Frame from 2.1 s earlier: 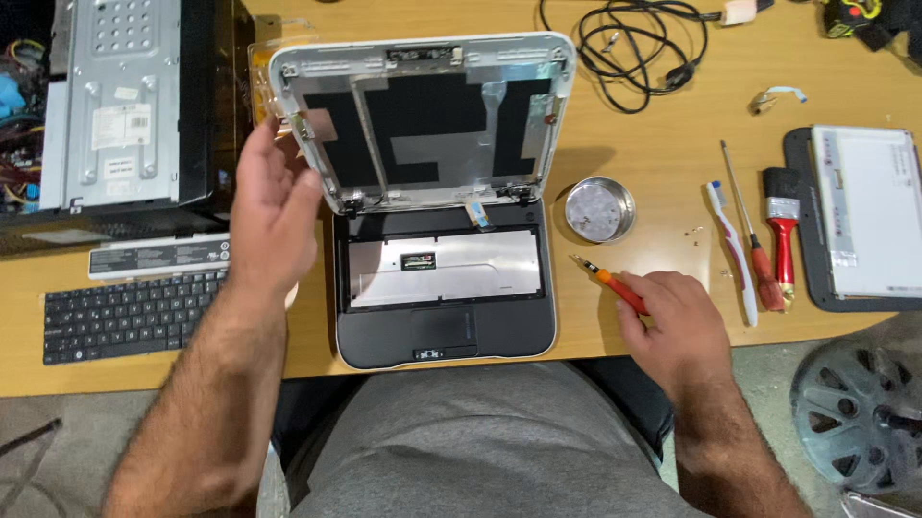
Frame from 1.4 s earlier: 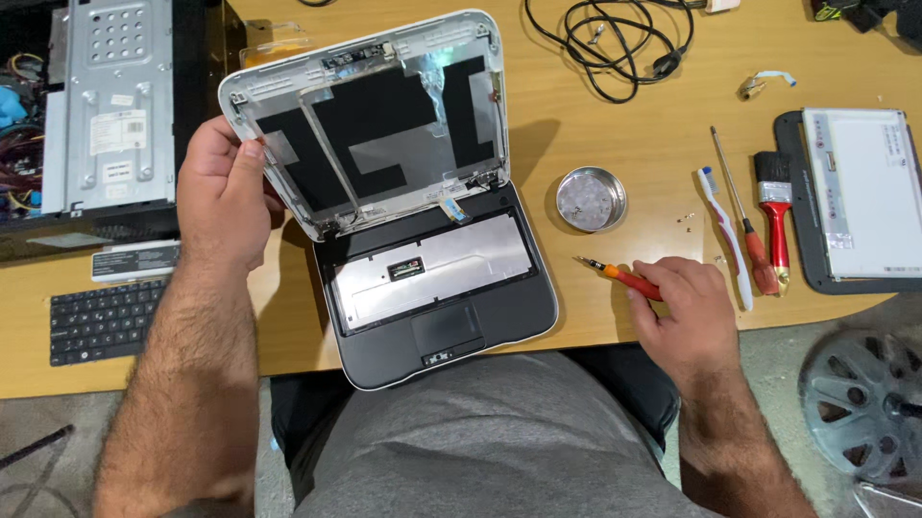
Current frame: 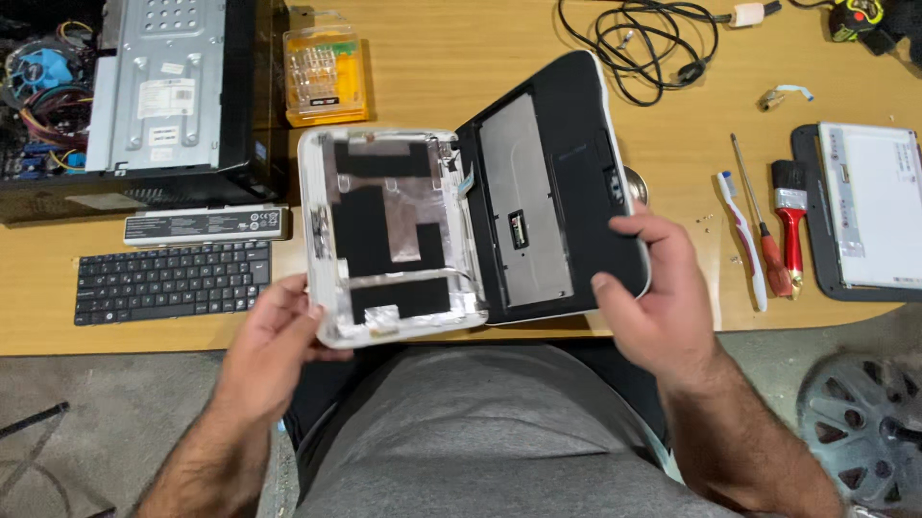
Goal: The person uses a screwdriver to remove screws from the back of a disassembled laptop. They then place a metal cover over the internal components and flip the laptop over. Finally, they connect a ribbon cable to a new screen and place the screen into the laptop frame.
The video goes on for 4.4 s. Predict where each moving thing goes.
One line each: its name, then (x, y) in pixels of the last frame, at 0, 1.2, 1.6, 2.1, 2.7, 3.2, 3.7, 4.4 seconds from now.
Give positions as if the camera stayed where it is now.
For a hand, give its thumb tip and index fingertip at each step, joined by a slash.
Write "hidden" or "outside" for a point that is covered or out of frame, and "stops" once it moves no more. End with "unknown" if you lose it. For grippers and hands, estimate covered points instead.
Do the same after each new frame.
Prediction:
small white and black laptop: (473, 213) (460, 182) (457, 165) (457, 166) (461, 159) (454, 163) stops
left hand: (314, 312)/(315, 283) (400, 345)/(400, 316) (429, 331)/(417, 311) (433, 328)/(422, 306) (436, 325)/(422, 300) (435, 322)/(424, 302) (426, 304)/(419, 286) (372, 127)/(367, 90)
right hand: (606, 280)/(628, 231) (558, 78)/(577, 54) (546, 55)/(544, 21) (552, 61)/(550, 24) (570, 87)/(593, 26) (511, 446)/(485, 381) (497, 352)/(485, 330) (517, 322)/(498, 312)

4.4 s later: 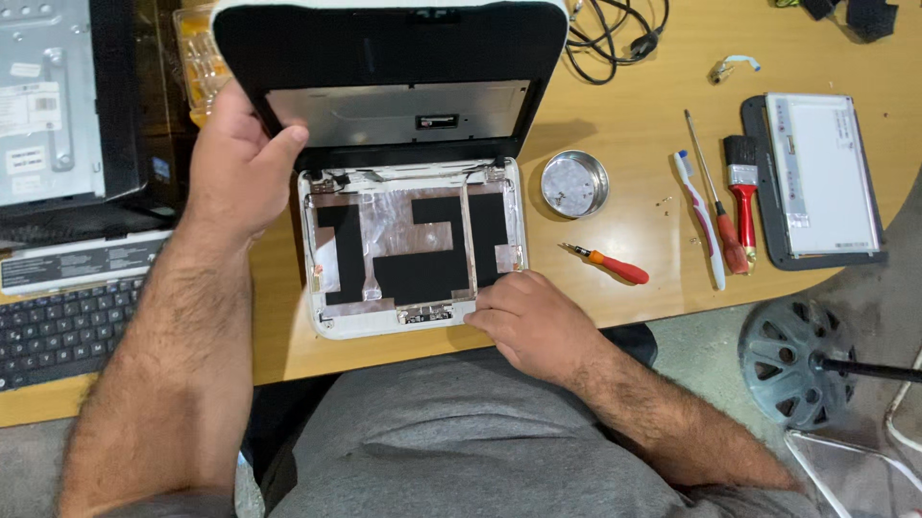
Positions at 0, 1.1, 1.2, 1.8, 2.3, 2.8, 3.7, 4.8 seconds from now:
LCD screen panel: (821, 174) (821, 174) (821, 174) (821, 174) (821, 174) (834, 175) (600, 193) (560, 252)
left hand: (303, 130)/(291, 85) (309, 134)/(286, 83) (313, 136)/(288, 82) (233, 171)/(210, 231) (354, 291)/(277, 220) (395, 293)/(364, 230) (434, 298)/(443, 226) (365, 208)/(359, 182)
right hand: (488, 328)/(468, 319) (484, 321)/(471, 317) (484, 323)/(471, 318) (797, 235)/(868, 223) (798, 244)/(875, 213) (855, 208)/(868, 230) (713, 220)/(744, 201) (582, 284)/(582, 249)

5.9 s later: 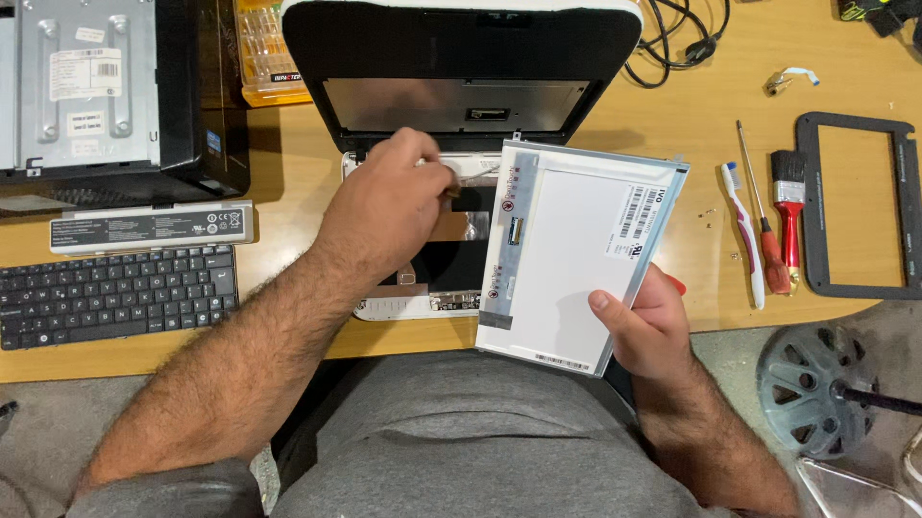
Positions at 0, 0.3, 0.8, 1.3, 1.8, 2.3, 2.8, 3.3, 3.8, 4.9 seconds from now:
LCD screen panel: (581, 258) (593, 257) (598, 268) (572, 267) (563, 266) (563, 269) (568, 268) (570, 281) (571, 279) (567, 270)
display ribbon cable with blue tab: (452, 187) (484, 207) (506, 210) (516, 217) (502, 215) (502, 221) (504, 221) (496, 215) stops
left hand: (434, 186)/(444, 188) (489, 199)/(482, 199) (523, 211)/(508, 211) (520, 213)/(519, 218) (511, 219)/(518, 214) (504, 227)/(513, 223) (503, 225)/(510, 218) (496, 222)/(506, 208) (499, 227)/(502, 215) (495, 226)/(497, 211)
right hand: (592, 288)/(595, 266) (600, 294)/(603, 277) (611, 309)/(634, 286) (593, 303)/(613, 267) (581, 309)/(604, 262) (582, 312)/(606, 264) (588, 316)/(613, 281) (590, 343)/(620, 281) (591, 335)/(603, 292) (573, 329)/(589, 293)

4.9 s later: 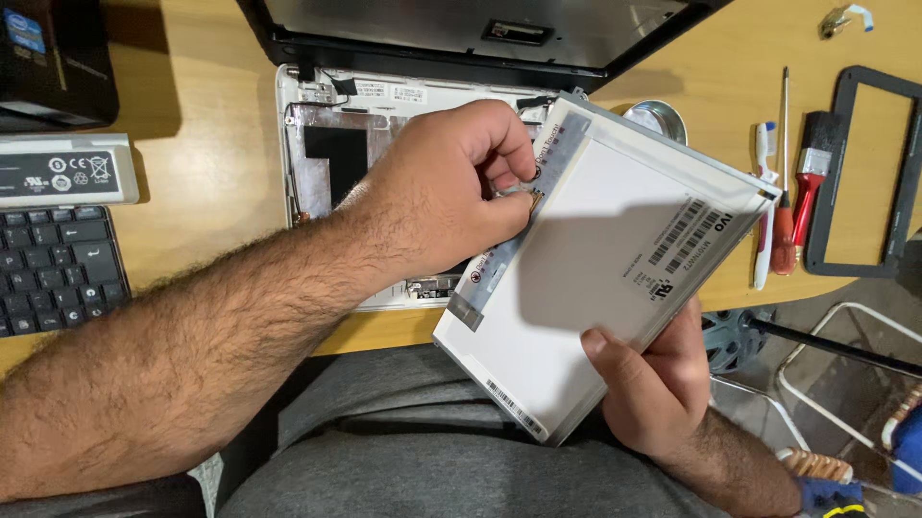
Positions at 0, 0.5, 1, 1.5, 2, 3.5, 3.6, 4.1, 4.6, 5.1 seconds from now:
display ribbon cable with blue tab: (519, 190) (519, 192) (519, 192) (520, 191) (519, 193) (529, 198) (532, 197) (533, 190) (534, 198) (541, 197)
left hand: (513, 201)/(521, 182) (513, 201)/(521, 185) (510, 204)/(520, 185) (512, 200)/(523, 188) (513, 198)/(517, 191) (526, 195)/(526, 199) (528, 196)/(525, 199) (526, 194)/(534, 189) (517, 205)/(554, 190) (518, 199)/(543, 195)
right hand: (601, 339)/(623, 295) (596, 339)/(625, 280) (600, 342)/(627, 275) (596, 341)/(627, 279) (599, 340)/(625, 279) (597, 348)/(625, 285) (600, 345)/(618, 293) (625, 327)/(647, 280) (630, 326)/(643, 260) (629, 321)/(631, 268)

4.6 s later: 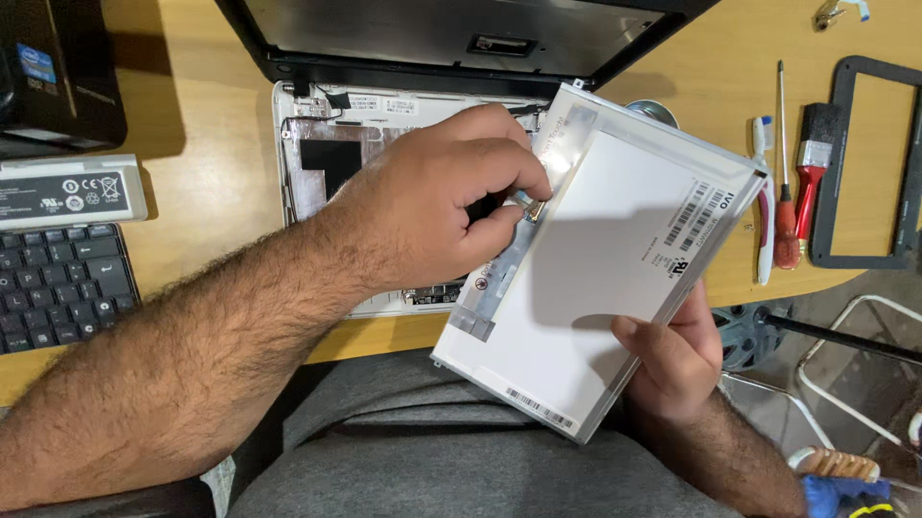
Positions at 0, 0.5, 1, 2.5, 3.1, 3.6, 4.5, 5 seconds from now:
left hand: (507, 211)/(542, 195) (508, 204)/(532, 199) (509, 207)/(537, 166) (520, 212)/(508, 187) (528, 213)/(496, 193) (529, 199)/(503, 191) (524, 203)/(521, 183) (527, 205)/(524, 181)
right hand: (628, 326)/(640, 260) (628, 321)/(629, 268) (625, 324)/(624, 256) (605, 327)/(624, 250) (609, 329)/(629, 259) (614, 317)/(624, 260) (606, 322)/(620, 252) (608, 318)/(624, 251)

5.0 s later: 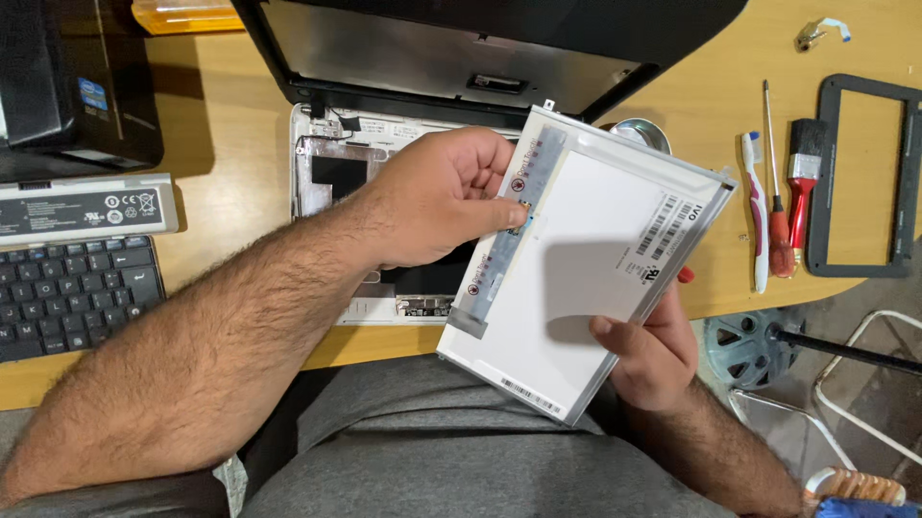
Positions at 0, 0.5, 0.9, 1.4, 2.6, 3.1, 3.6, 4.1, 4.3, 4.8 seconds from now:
LCD screen panel: (585, 263) (582, 269) (581, 265) (583, 270) (591, 279) (506, 216) (423, 258) (436, 233) stops
left hand: (523, 218)/(520, 196) (522, 223)/(495, 208) (526, 223)/(533, 192) (522, 231)/(531, 197) (433, 196)/(451, 185) (358, 149)/(465, 154) (328, 195)/(361, 153) (337, 176)/(353, 138) (339, 198)/(339, 137) (351, 197)/(361, 155)
right hand: (604, 325)/(618, 261) (601, 334)/(617, 265) (606, 320)/(623, 262) (607, 325)/(630, 264) (627, 332)/(637, 276) (592, 328)/(524, 214) (436, 339)/(402, 293) (509, 302)/(522, 260) (512, 298)/(518, 263) (517, 298)/(518, 282)

